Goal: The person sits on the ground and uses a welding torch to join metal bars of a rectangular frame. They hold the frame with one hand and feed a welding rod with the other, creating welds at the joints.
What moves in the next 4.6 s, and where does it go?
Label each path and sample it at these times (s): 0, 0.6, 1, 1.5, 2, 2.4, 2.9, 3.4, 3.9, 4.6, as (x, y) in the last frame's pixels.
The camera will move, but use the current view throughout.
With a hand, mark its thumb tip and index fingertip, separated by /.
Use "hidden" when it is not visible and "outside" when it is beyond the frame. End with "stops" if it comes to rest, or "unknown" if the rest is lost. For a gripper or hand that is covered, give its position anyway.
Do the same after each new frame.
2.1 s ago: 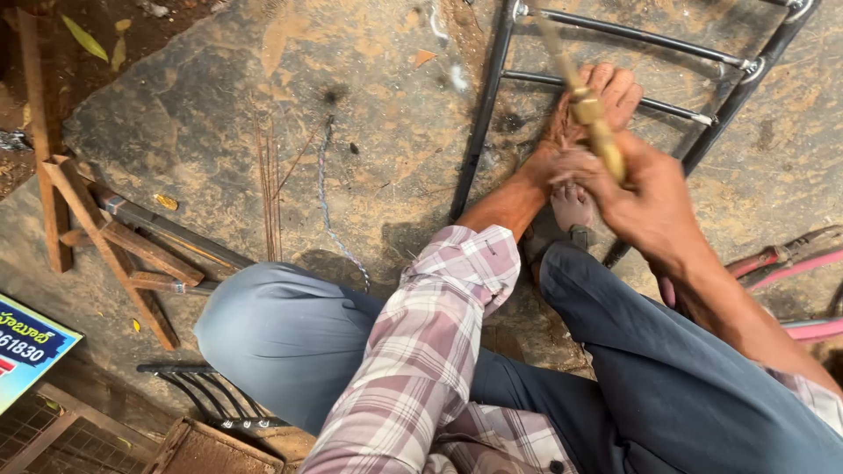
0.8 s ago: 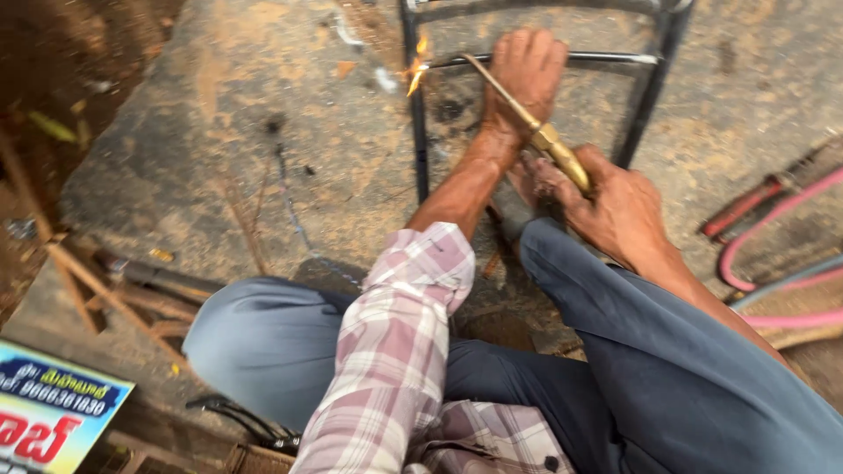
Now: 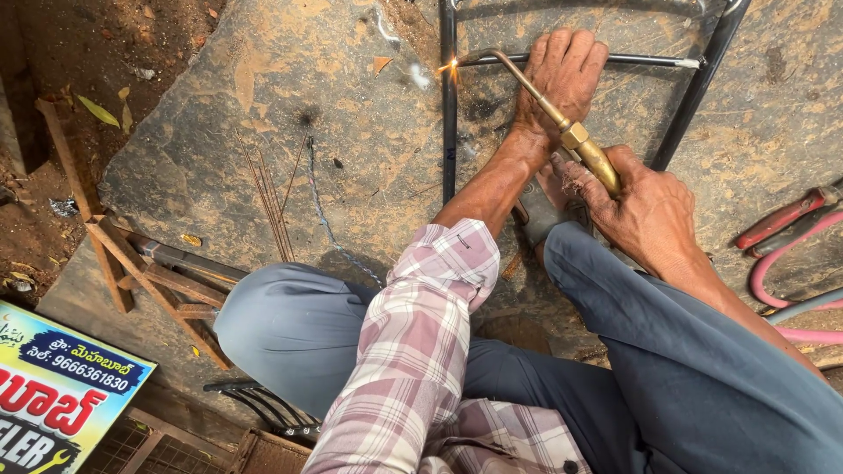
brass gas welding torch: (574, 136) (575, 136) (574, 136) (574, 136) (574, 135) (573, 135) (573, 137) (697, 121) outside outside
left hand: (584, 66)/(597, 48) (586, 63)/(600, 45) (586, 62)/(602, 46) (586, 62)/(599, 47) (586, 64)/(599, 47) (585, 63)/(600, 46) (584, 61)/(602, 45) (586, 61)/(601, 43) (591, 79)/(623, 39) (678, 64)/(700, 48)
right hand: (574, 177)/(599, 172) (577, 178)/(600, 173) (576, 180)/(602, 173) (576, 178)/(601, 166) (577, 178)/(600, 167) (581, 182)/(602, 169) (579, 183)/(602, 169) (663, 159)/(682, 161) (822, 190)/(815, 196) (839, 209)/(827, 222)

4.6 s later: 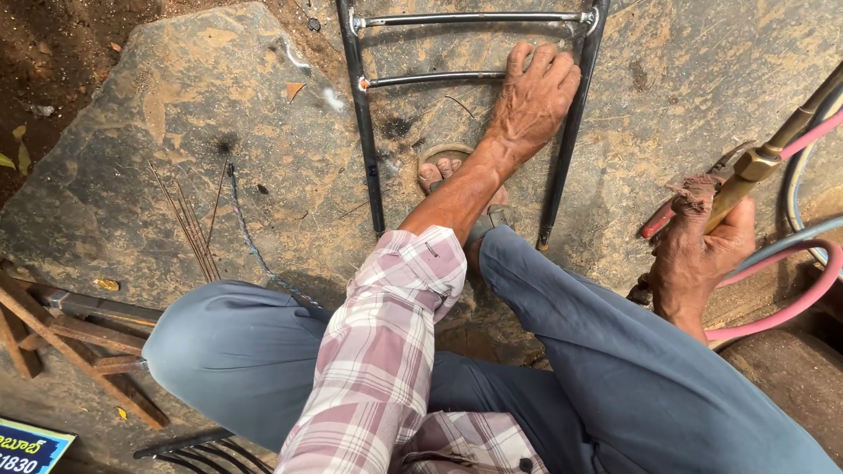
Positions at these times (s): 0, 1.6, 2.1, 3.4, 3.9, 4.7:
brass gas welding torch: (757, 163) hidden hidden (756, 112) (702, 106) (699, 110)
short thin bent welding rod: hidden hidden hidden (478, 113) (495, 112) (500, 110)
left hand: (563, 79)/(578, 65) (42, 376)/(29, 370) (205, 237)/(191, 219) (502, 104)/(497, 96) (507, 98)/(496, 87) (509, 103)/(500, 91)
right hand: (697, 189)/(694, 201) (672, 174)/(682, 173) (637, 208)/(657, 199) (760, 173)/(837, 173) (718, 159)/(787, 140) (712, 158)/(778, 138)

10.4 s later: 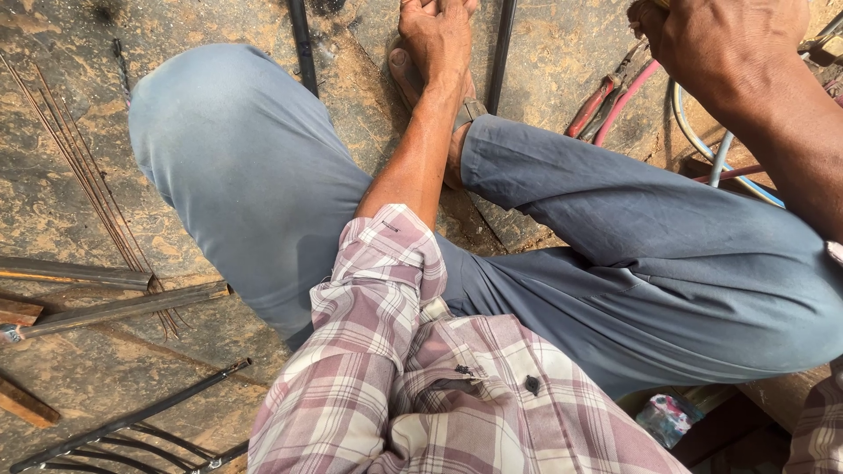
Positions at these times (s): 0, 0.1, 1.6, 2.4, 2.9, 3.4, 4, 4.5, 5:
brass gas welding torch: (659, 4) (658, 2) outside outside outside outside outside outside outside
right hand: (642, 12)/(664, 6) (642, 15)/(666, 8) (632, 12)/outside (630, 17)/outside (629, 18)/(681, 1) (634, 12)/outside (640, 13)/outside (636, 12)/outside (635, 13)/outside

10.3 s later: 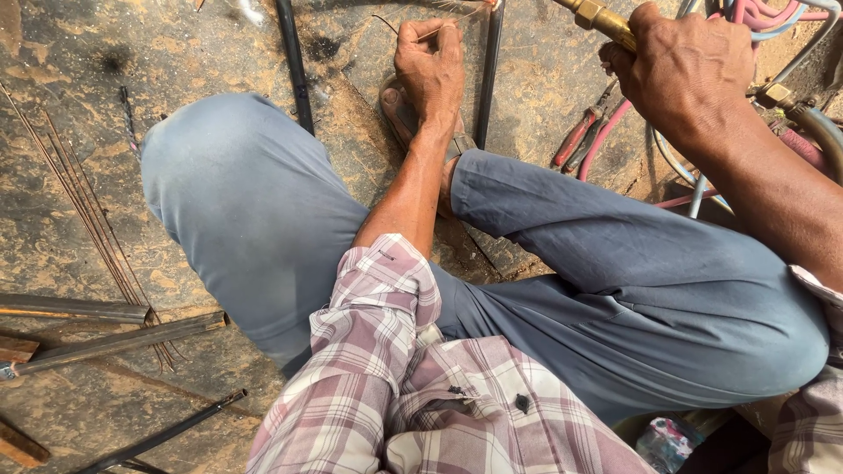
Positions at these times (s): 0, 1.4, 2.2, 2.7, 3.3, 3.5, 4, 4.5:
brass gas welding torch: (589, 15) (589, 26) (587, 25) (588, 26) (673, 16) (688, 20) (442, 42) (404, 63)
short thin bent welding rod: (429, 33) (432, 32) (432, 34) (431, 33) (408, 22) outside (100, 19) outside
left hand: (449, 15)/(442, 15) (449, 20)/(442, 16) (450, 21)/(443, 15) (450, 26)/(444, 20) (427, 8)/(421, 8) outside (130, 9)/outside outside
right hand: (601, 52)/(645, 35) (605, 58)/(645, 49) (604, 62)/(645, 50) (605, 62)/(642, 51) (645, 34)/(682, 25) (682, 42)/(687, 8) (463, 92)/(468, 100) (424, 116)/(436, 118)

